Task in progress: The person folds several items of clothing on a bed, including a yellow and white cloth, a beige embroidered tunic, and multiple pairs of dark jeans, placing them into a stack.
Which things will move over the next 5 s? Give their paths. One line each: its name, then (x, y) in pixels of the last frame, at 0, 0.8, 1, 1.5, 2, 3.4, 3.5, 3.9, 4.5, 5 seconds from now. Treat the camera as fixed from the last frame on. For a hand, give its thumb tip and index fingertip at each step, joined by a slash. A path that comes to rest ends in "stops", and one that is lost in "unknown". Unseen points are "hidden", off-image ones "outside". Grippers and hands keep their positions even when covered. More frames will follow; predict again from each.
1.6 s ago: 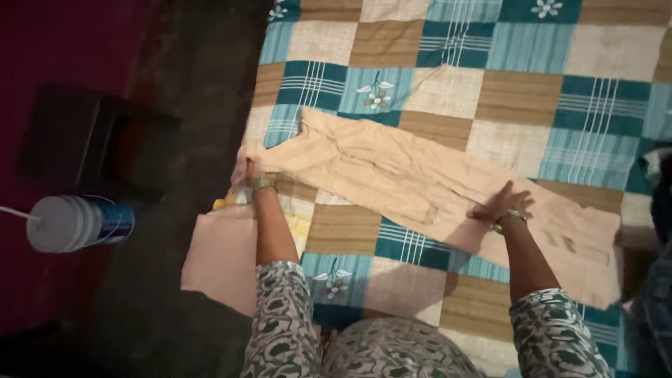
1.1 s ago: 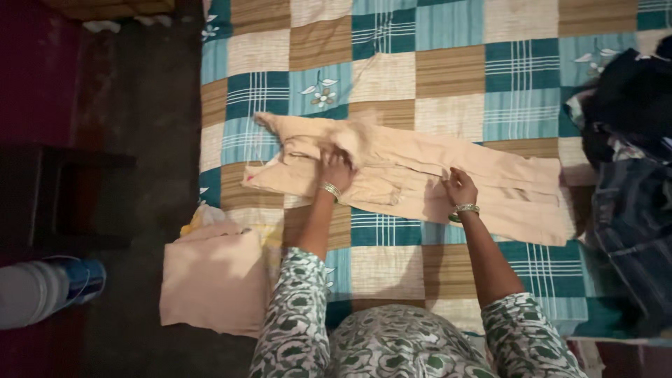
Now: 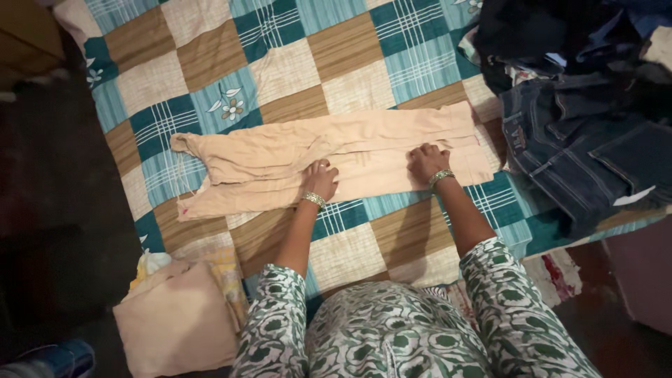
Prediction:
beige tunic: (334, 161) (328, 153) (326, 156) (326, 154) (297, 163) (290, 166) (290, 166) (322, 155) (329, 155) (328, 156)
left hand: (339, 184)/(337, 173) (337, 161)/(312, 142) (337, 159)/(312, 140) (341, 161)/(324, 141) (333, 137)/(335, 130) (318, 155)/(304, 140) (324, 159)/(312, 140) (367, 156)/(357, 136) (356, 150)/(370, 147) (315, 175)/(322, 172)
right hand: (407, 166)/(410, 156) (434, 133)/(471, 127) (439, 127)/(463, 132) (456, 119)/(465, 114) (363, 147)/(355, 128) (379, 150)/(390, 151) (375, 153)/(384, 156) (407, 134)/(405, 138) (360, 140)/(360, 127) (368, 150)/(372, 151)

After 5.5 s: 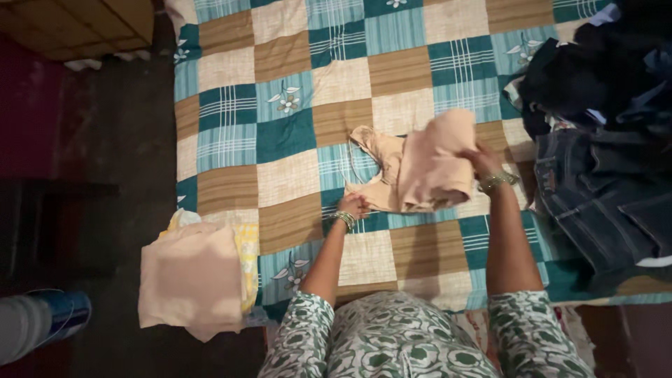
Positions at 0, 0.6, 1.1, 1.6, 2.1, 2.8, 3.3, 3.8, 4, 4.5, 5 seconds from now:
beige tunic: (420, 166) (371, 168) (333, 178) (319, 214) (217, 222) (204, 267) (210, 245) stops
left hand: (362, 179)/(377, 187) (343, 169)/(340, 173) (308, 191)/(307, 183) (307, 224)/(303, 216) (217, 253)/(210, 245) (225, 240)/(185, 246) (241, 215)/(204, 215) (442, 180)/(431, 150) (476, 203)/(465, 168) (511, 197)/(485, 165) (551, 176)/(545, 185)
right hand: (456, 154)/(456, 144) (389, 170)/(395, 170) (331, 200)/(333, 174) (348, 204)/(355, 205) (258, 208)/(253, 191) (264, 212)/(267, 202) (421, 199)/(420, 198) (570, 174)/(581, 172) (643, 165)/(663, 166) (551, 187)/(598, 165) (619, 201)/outside

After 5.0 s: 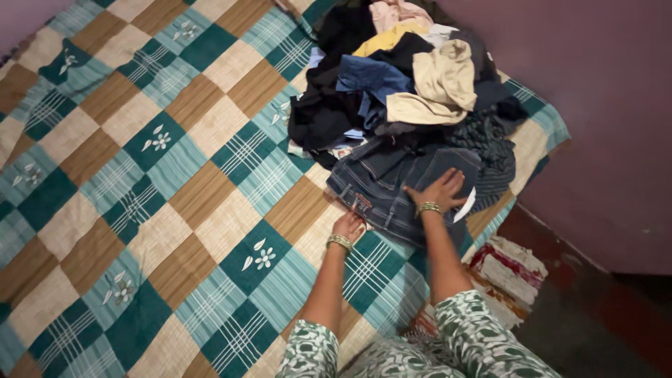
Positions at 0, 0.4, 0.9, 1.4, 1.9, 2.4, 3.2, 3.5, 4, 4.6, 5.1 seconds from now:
dark blue jeans: (404, 187) (393, 184) (348, 178) (175, 176) (231, 243) (230, 246) (223, 266) (229, 262) (208, 268) (227, 240) (231, 256)
white cloth: (465, 205) (465, 205) (364, 228) (141, 284) (204, 340) (223, 321) (362, 198) (376, 185) (384, 174) (390, 121) hidden
pile of mixed clothes: (404, 84) (404, 84) (404, 84) (404, 84) (404, 84) (404, 84) (404, 84) (404, 84) (396, 94) (400, 44) (298, 121)
left hand: (356, 202)/(362, 207) (368, 217)/(389, 241) (285, 160)/(289, 166) (17, 213)/(18, 205) (95, 292)/(118, 288) (132, 316)/(149, 303) outside outside/(133, 374) (339, 195)/(305, 177) (362, 92)/(355, 91) (338, 190)/(325, 175)
right hand: (408, 186)/(449, 166) (420, 171)/(436, 181) (335, 211)/(352, 220) (348, 227)/(376, 198) (235, 314)/(234, 261) (222, 312)/(237, 285) (400, 159)/(400, 154) (374, 226)/(370, 214) (392, 193)/(385, 189) (407, 114)/(410, 106) (385, 145)/(392, 130)

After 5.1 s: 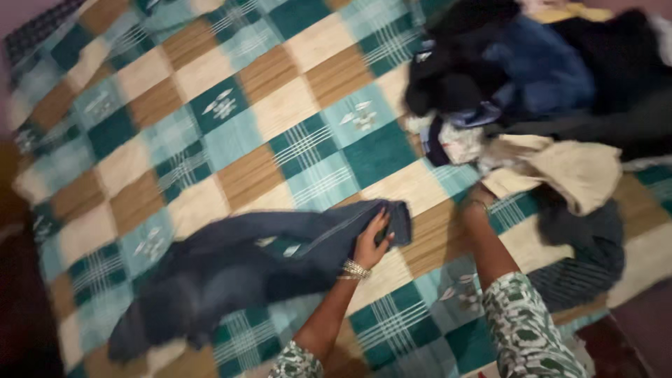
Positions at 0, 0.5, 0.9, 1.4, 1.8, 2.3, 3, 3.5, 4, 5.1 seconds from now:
dark blue jeans: (252, 268) (265, 264) (256, 270) (225, 268) (219, 274) (221, 298) (227, 313) (230, 325) (248, 315) (268, 310)
left hand: (389, 237)/(380, 212) (199, 332)/(208, 318) (169, 341)/(181, 317) (79, 368)/(93, 351) outside outside outside outside (227, 356)/(204, 337) (177, 311)/(154, 299)
right hand: (462, 193)/(477, 177) (386, 256)/(409, 222) (358, 242)/(366, 239) (349, 145)/(354, 129) (357, 260)/(346, 222) (412, 196)/(423, 184) (408, 213)/(433, 216) (384, 255)/(401, 239) (377, 276)/(378, 248) (326, 162)/(325, 156)

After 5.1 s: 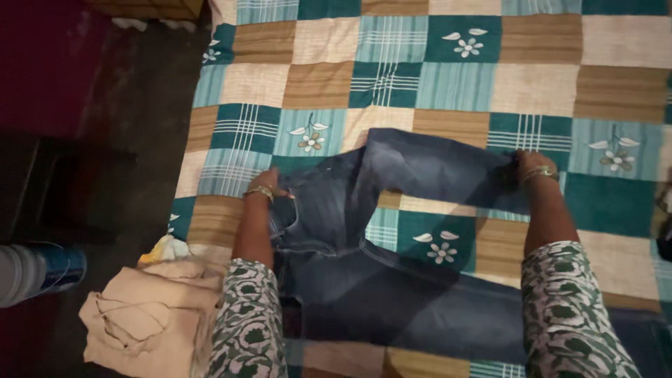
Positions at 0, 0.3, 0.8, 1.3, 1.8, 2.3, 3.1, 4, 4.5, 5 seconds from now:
dark blue jeans: (368, 252) (387, 265) (411, 282) (404, 277) (414, 270) (421, 272) (424, 279) (425, 279) (425, 279) (432, 278)
left hand: (291, 199)/(274, 174) (252, 211)/(254, 209) (257, 297)/(258, 274) (251, 266)/(216, 263) (388, 229)/(382, 220) (381, 219)/(367, 211) (297, 261)/(267, 244) (385, 268)/(379, 238) (434, 268)/(432, 240) (387, 249)/(371, 224)
right hand: (521, 160)/(522, 152) (599, 182)/(597, 176) (634, 327)/(649, 333) (615, 327)/(638, 327) (443, 259)/(476, 251) (421, 262)/(448, 244) (362, 208)/(377, 218) (365, 278)/(367, 251) (451, 275)/(455, 254) (599, 284)/(635, 276)

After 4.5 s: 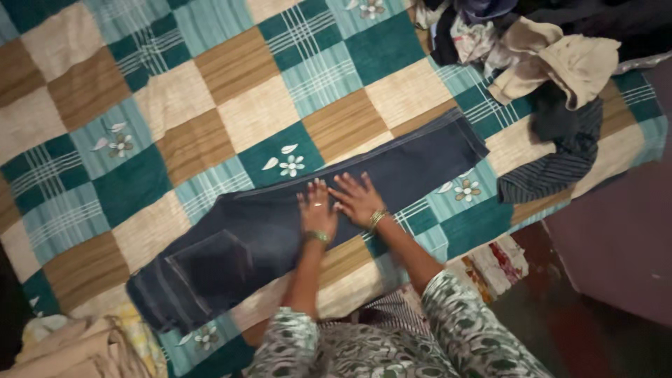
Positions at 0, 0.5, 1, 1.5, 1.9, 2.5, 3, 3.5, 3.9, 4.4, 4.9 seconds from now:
dark blue jeans: (304, 215) (321, 211) (317, 214) (285, 232) (281, 233) (279, 239) (268, 239) (281, 235) (296, 235) (300, 224) (282, 237)
left hand: (331, 202)/(314, 180) (286, 211)/(257, 199) (425, 168)/(394, 150) (320, 182)/(347, 174) (342, 187)/(338, 177) (333, 194)/(331, 191) (315, 204)/(299, 202) (359, 193)/(336, 180) (390, 208)/(374, 188) (355, 244)/(356, 233) (324, 206)/(303, 192)
right hand: (346, 198)/(338, 179) (456, 132)/(476, 110) (464, 135)/(477, 128) (354, 187)/(367, 164) (341, 244)/(336, 233) (396, 220)/(399, 213) (390, 173)/(392, 173) (388, 166)/(398, 157) (354, 190)/(361, 175) (352, 198)/(364, 177) (328, 207)/(342, 188)

